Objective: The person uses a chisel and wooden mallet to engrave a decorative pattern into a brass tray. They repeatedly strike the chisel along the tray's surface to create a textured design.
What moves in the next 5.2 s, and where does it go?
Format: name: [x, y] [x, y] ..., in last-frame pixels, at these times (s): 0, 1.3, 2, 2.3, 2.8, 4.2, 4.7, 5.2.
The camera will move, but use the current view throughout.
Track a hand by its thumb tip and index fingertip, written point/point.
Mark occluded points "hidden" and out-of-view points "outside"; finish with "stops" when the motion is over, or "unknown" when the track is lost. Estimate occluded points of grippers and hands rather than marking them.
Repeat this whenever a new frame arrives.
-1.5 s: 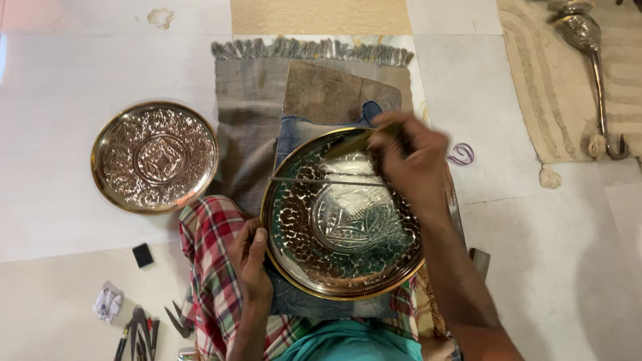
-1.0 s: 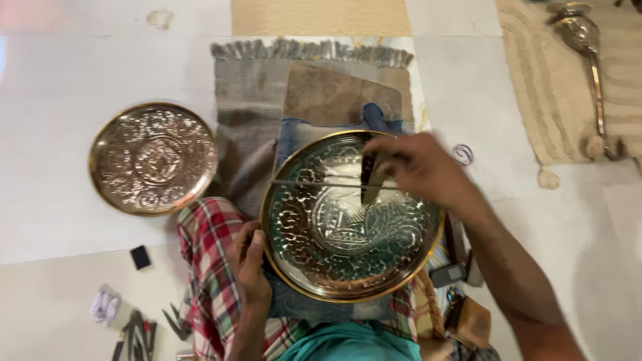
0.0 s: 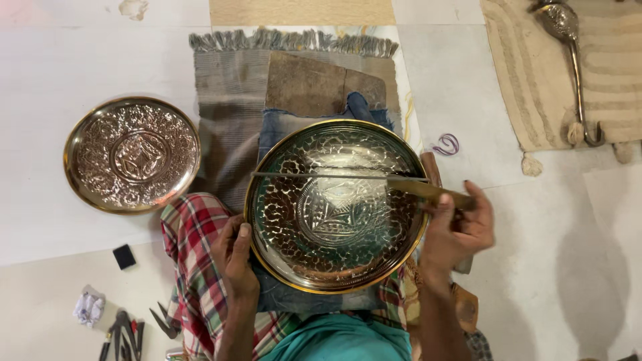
large engraved brass tray with a rod across it: [338, 207] [384, 157] [391, 161] [386, 168] [381, 168] [395, 156] [400, 154] [412, 141]
flat metal file: [429, 193] [394, 132] [445, 163] hidden hidden [374, 189] [400, 187] [429, 184]
left hand: [243, 218]/[256, 209] [303, 172]/[309, 168] [309, 178]/[312, 173] [301, 185]/[305, 179] [293, 186]/[298, 179] [310, 165]/[319, 160] [313, 159]/[319, 153] [280, 164]/[279, 163]
right hand: [432, 193]/[449, 180] [407, 169]/[398, 164] [437, 182]/[432, 163] [426, 193]/[422, 181] [383, 225]/[382, 214] [400, 186]/[404, 182] [400, 172]/[401, 174] [455, 172]/[454, 173]

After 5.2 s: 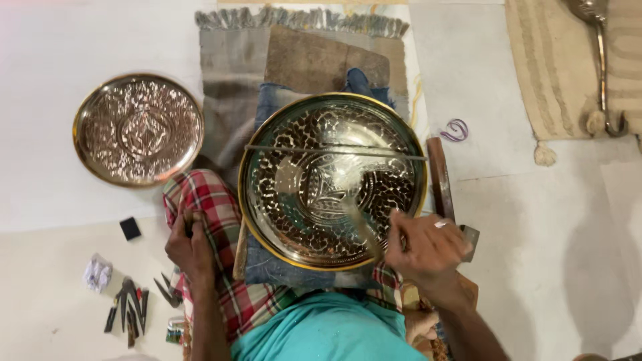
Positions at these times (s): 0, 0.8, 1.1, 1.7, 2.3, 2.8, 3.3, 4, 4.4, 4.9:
large engraved brass tray with a rod across it: [333, 182] [333, 182] [333, 182] [333, 182] [333, 182] [338, 168] [327, 189] [332, 172] [337, 182] [341, 174]
flat metal file: [365, 229] [421, 240] hidden hidden hidden hidden hidden hidden hidden hidden
small engraving chisel: hidden [193, 248] [214, 232] [170, 204] [299, 210] [277, 206] [257, 140] [248, 142] [253, 157] [249, 154]
left hand: [188, 194]/[190, 191] [206, 243]/[204, 229] [229, 229]/[222, 217] [202, 216]/[183, 191] [307, 227]/[305, 202] [279, 213]/[279, 197] [283, 158]/[262, 124] [272, 139]/[256, 141] [283, 134]/[266, 132] [280, 142]/[266, 126]
right hand: [397, 216]/[396, 216] [422, 239]/[425, 227] [381, 246]/[399, 217] [383, 279]/[391, 251] [434, 208]/[442, 203] [404, 224]/[397, 225] [395, 169]/[399, 165] [417, 155]/[404, 140] [351, 103]/[334, 79] [376, 94]/[354, 90]

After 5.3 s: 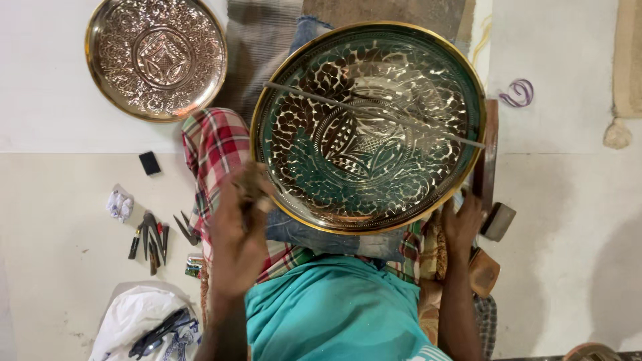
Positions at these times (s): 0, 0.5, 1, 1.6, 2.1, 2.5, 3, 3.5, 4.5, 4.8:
small engraving chisel: [249, 189] [312, 188] [324, 197] [328, 217] [328, 204] [325, 212] [326, 217] [328, 215] [331, 205] [328, 198]
wooden stick mallet: [488, 152] [491, 153] [559, 166] [345, 180] [330, 143] [326, 169] [330, 183] [335, 183] [333, 120] [345, 157]
left hand: [263, 194]/[265, 177] [331, 205]/[313, 181] [330, 208]/[334, 182] [318, 213]/[326, 197] [323, 210]/[328, 194] [321, 221]/[322, 204] [316, 222]/[323, 199] [324, 222]/[328, 194] [319, 216]/[328, 198] [335, 208]/[334, 187]
right hand: [445, 171]/[471, 161] [477, 150]/[513, 150] [501, 195]/[517, 167] [423, 227]/[412, 197] [418, 213]/[418, 190] [412, 220]/[407, 190] [423, 218]/[415, 185] [427, 221]/[415, 193] [411, 200]/[413, 181] [402, 223]/[412, 208]

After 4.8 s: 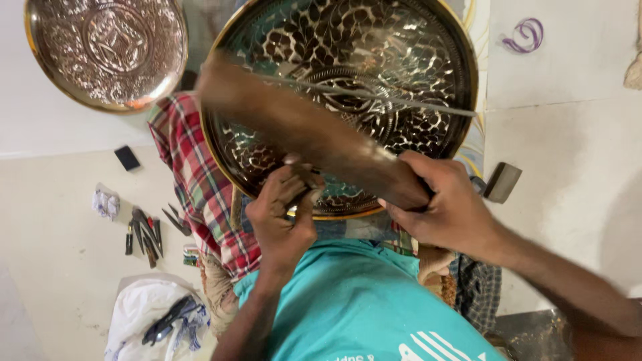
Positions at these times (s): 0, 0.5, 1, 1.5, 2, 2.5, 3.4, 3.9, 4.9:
small engraving chisel: [303, 183] [361, 185] [360, 179] [363, 180] [365, 183] [366, 185] [343, 171] [346, 178] [338, 189]
wooden stick mallet: [316, 135] [401, 158] [395, 145] [391, 144] [415, 153] [403, 164] [392, 158] [365, 111] [348, 158]
left hand: [314, 193]/[307, 171] [327, 198]/[358, 176] [326, 196]/[355, 171] [324, 198]/[357, 171] [324, 199]/[359, 173] [327, 201]/[363, 177] [329, 186]/[341, 166] [319, 190]/[345, 172] [319, 195]/[340, 176]
right hand: [388, 205]/[398, 187] [405, 226]/[420, 211] [425, 213]/[434, 182] [422, 217]/[428, 194] [419, 215]/[426, 186] [423, 222]/[427, 198] [394, 241]/[405, 225] [420, 201]/[434, 179] [434, 210]/[435, 171]

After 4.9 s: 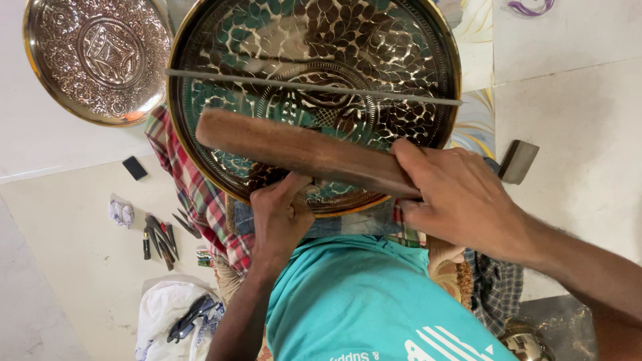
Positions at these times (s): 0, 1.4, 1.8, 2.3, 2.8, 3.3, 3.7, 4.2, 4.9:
small engraving chisel: [309, 188] [309, 184] [306, 191] [306, 196] [309, 192] [290, 180] [303, 169] [296, 177] hidden
wooden stick mallet: [311, 154] [310, 151] [303, 147] [312, 163] [315, 151] [339, 129] [370, 129] [278, 127] [260, 146]
left hand: [291, 194]/[310, 173] [303, 199]/[311, 174] [295, 190]/[308, 180] [294, 193]/[309, 176] [296, 196]/[311, 172] [289, 181]/[286, 159] [295, 162]/[306, 154] [287, 174]/[302, 157] [289, 166]/[295, 169]
right hand: [406, 205]/[405, 162] [404, 207]/[404, 168] [393, 212]/[387, 170] [418, 206]/[415, 176] [414, 203]/[417, 170] [390, 211]/[402, 188] [382, 215]/[402, 203] [402, 205]/[396, 152] [415, 199]/[411, 154]

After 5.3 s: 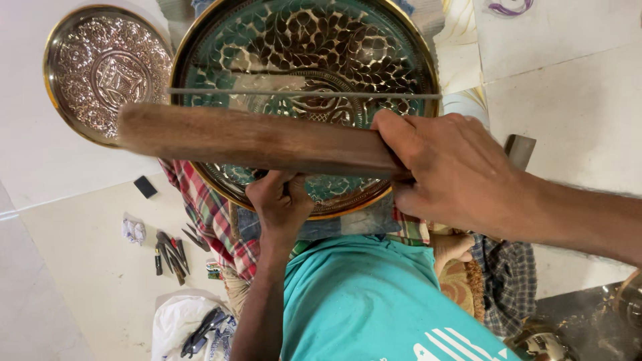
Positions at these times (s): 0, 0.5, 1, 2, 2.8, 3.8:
small engraving chisel: hidden [307, 173] [309, 160] [311, 155] [314, 151] [309, 164]
wooden stick mallet: [266, 142] [289, 136] [305, 129] [285, 111] [279, 103] [318, 136]
left hand: [298, 168]/[305, 168] [294, 168]/[307, 155] [294, 172]/[302, 142] [296, 175]/[305, 143] stops
right hand: [406, 182]/[393, 135] [409, 172]/[399, 127] [413, 170]/[406, 127] [368, 173]/[353, 138] [375, 171]/[375, 134] [417, 178]/[412, 144]

